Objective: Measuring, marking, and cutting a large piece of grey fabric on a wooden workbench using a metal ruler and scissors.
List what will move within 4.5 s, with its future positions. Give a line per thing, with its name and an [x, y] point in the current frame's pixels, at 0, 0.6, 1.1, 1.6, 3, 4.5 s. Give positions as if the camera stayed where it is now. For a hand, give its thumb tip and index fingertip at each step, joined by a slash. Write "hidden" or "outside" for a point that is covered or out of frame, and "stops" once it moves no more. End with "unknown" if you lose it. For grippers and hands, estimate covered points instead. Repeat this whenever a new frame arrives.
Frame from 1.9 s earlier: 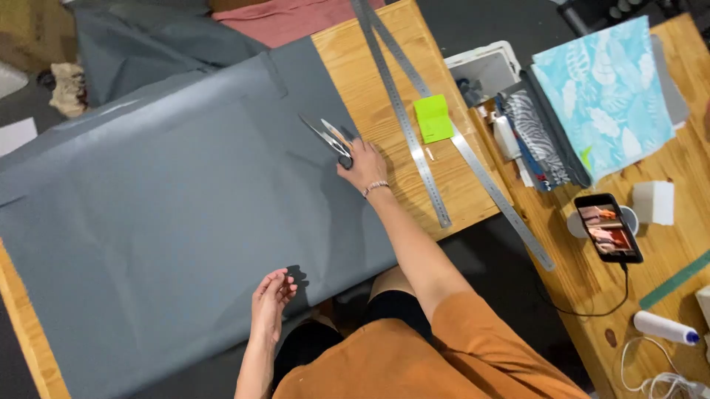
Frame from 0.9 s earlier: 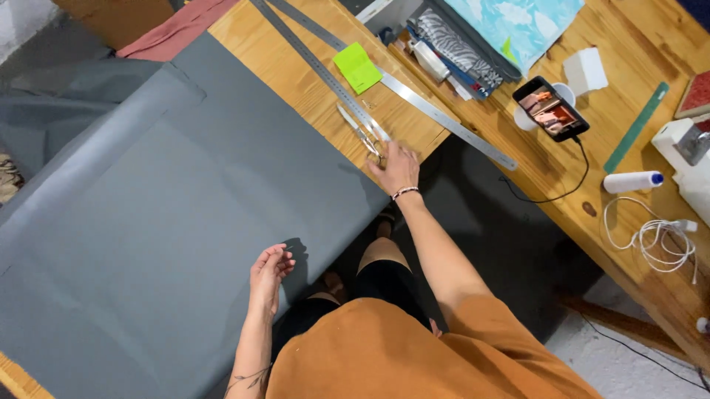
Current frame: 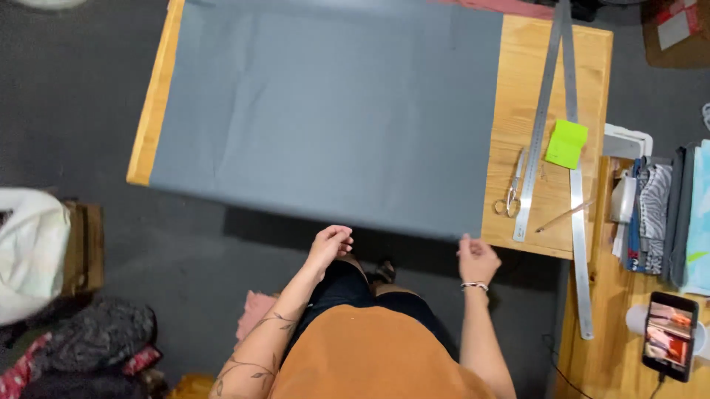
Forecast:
large grey fabric: [327, 116] [325, 157] [331, 184] [337, 173] [320, 90] [320, 77]
left hand: [348, 233]/[352, 231] [342, 275]/[343, 273] [260, 267]/[277, 261] [232, 270]/[230, 281] [342, 124]/[343, 109] [333, 32]/[343, 9]
right hand: [463, 236]/[462, 246] [434, 273]/[445, 264] [466, 287]/[467, 277] [487, 243]/[488, 248] [423, 184]/[439, 176] [338, 80]/[352, 64]

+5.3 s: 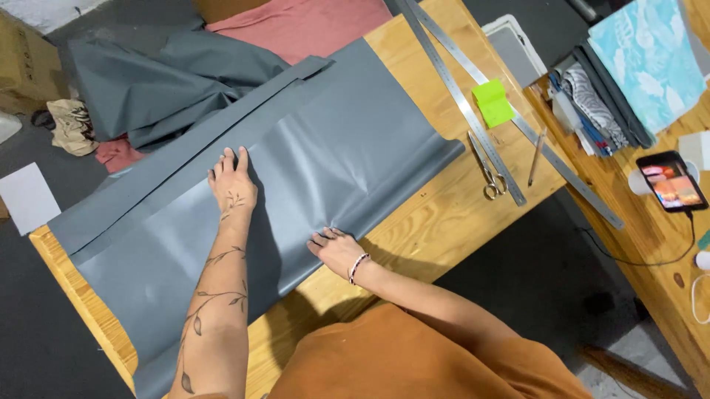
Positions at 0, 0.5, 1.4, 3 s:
large grey fabric: [261, 199] [266, 211] [274, 226] [276, 200]
left hand: [243, 178]/[242, 151] [259, 218]/[262, 193] [302, 253]/[279, 230] [330, 144]/[320, 136]
right hand: [321, 249]/[309, 245] [330, 302]/[318, 296] [348, 360]/[332, 338] [364, 248]/[378, 198]

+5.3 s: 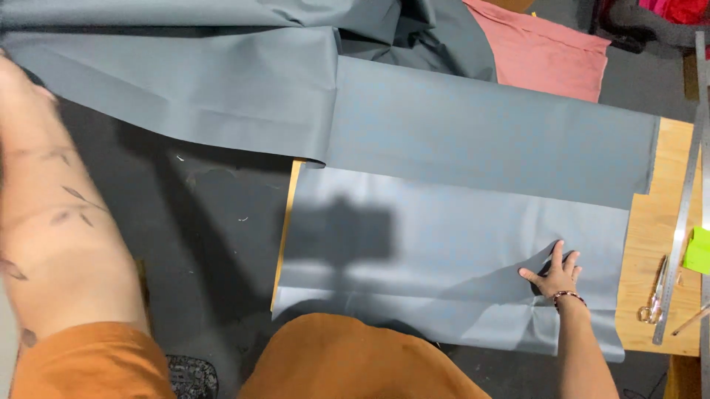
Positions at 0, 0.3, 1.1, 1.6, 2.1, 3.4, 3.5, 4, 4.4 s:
large grey fabric: [427, 183] [433, 179] [435, 177] [432, 177] [446, 173] [459, 183] [475, 199] [454, 191] [483, 171]
left hand: [11, 41]/[7, 61] [230, 105]/[250, 134] [240, 128]/[230, 124] [238, 102]/[237, 131] [289, 79]/[266, 71] [409, 195]/[395, 171] [404, 195]/[396, 159] [383, 145]/[384, 137] [365, 115]/[356, 86]
right hand: [520, 269]/[562, 243] [520, 267]/[562, 240] [520, 266]/[561, 241] [513, 267]/[556, 241] [515, 268]/[558, 241] [363, 153]/[366, 128] [418, 134]/[427, 131] [495, 179]/[506, 188] [668, 175]/[647, 176]

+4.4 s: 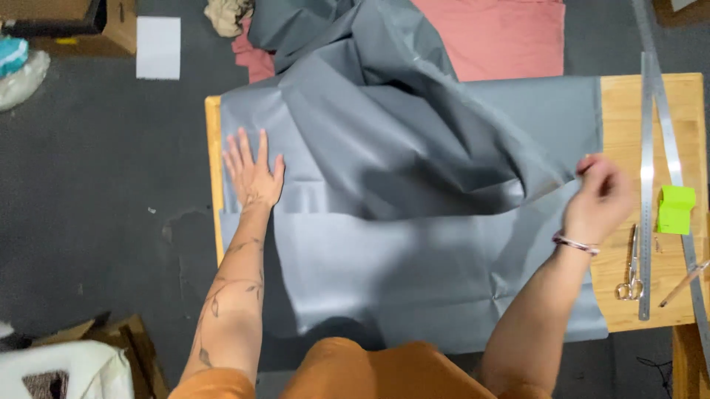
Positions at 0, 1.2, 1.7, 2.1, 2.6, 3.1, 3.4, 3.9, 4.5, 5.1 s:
large grey fabric: [405, 194] [389, 183] [403, 162] [406, 150] [397, 146] [408, 149] [403, 161] [406, 209] [409, 230] [405, 212]
left hand: [278, 158]/[261, 131] [237, 126]/[222, 131] [281, 76]/[238, 88] [238, 70]/[237, 66] [210, 63]/[199, 76] [228, 67]/[210, 57] [287, 192]/[262, 162] [295, 266]/[256, 241] [308, 281]/[267, 247] [296, 183]/[269, 159]
right hand: [592, 163]/[574, 166] [509, 72]/[525, 87] [501, 8]/[504, 18] outside [513, 87]/[538, 66] [517, 153]/[547, 133] [513, 176]/[544, 152] [509, 227]/[538, 209] [516, 254]/[540, 240] [508, 221]/[530, 211]

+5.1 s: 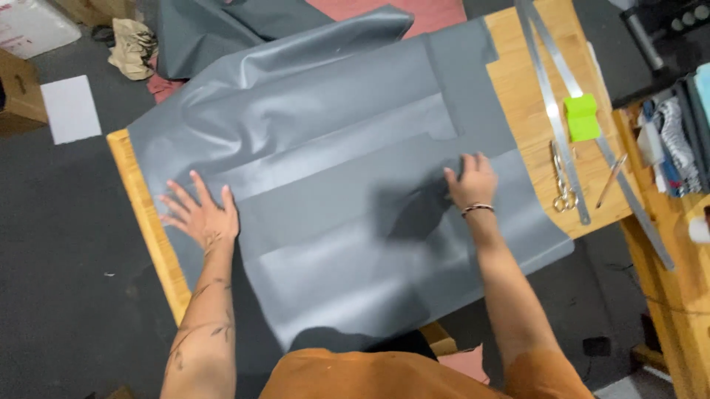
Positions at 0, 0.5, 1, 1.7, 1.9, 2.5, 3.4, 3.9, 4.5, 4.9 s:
large grey fabric: [344, 188] [335, 175] [339, 178] [338, 183] [337, 181] [344, 180] [356, 190] [349, 190] [321, 188] [327, 189]
left hand: [227, 189]/[193, 173] [226, 181]/[189, 169] [229, 183]/[192, 168] [237, 181]/[191, 169] [264, 178]/[213, 161] [371, 139]/[356, 108] unknown
right hand: [445, 171]/[461, 156] [403, 133]/[416, 111] [406, 136]/[421, 113] [418, 160]/[436, 140] [416, 161]/[436, 140] [415, 163]/[434, 141] [414, 165]/[433, 143] [420, 168]/[435, 144] stops

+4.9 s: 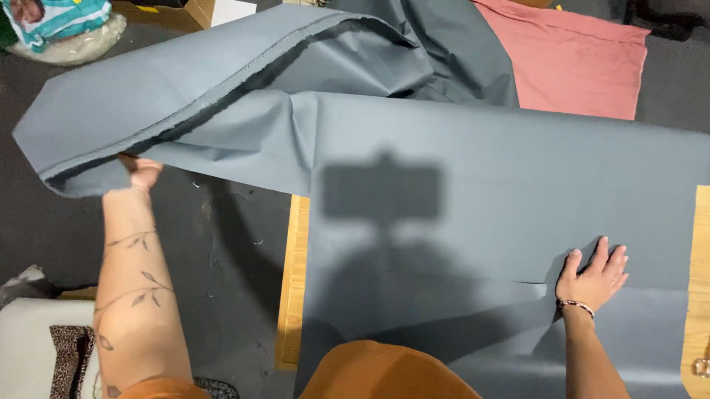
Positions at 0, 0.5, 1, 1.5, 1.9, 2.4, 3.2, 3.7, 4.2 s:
left hand: [119, 133]/[127, 122] [144, 143]/[142, 158] [223, 169]/[222, 179] [422, 248]/[406, 223] [517, 310]/[482, 259] [521, 297]/[473, 257] [513, 282]/[473, 256] [519, 277]/[540, 248] [639, 301]/[631, 259]
right hand: [578, 254]/[603, 241] [576, 259]/[603, 247] [579, 261]/[611, 250] [608, 279]/[620, 267] [632, 322]/[652, 302] outside outside outside outside

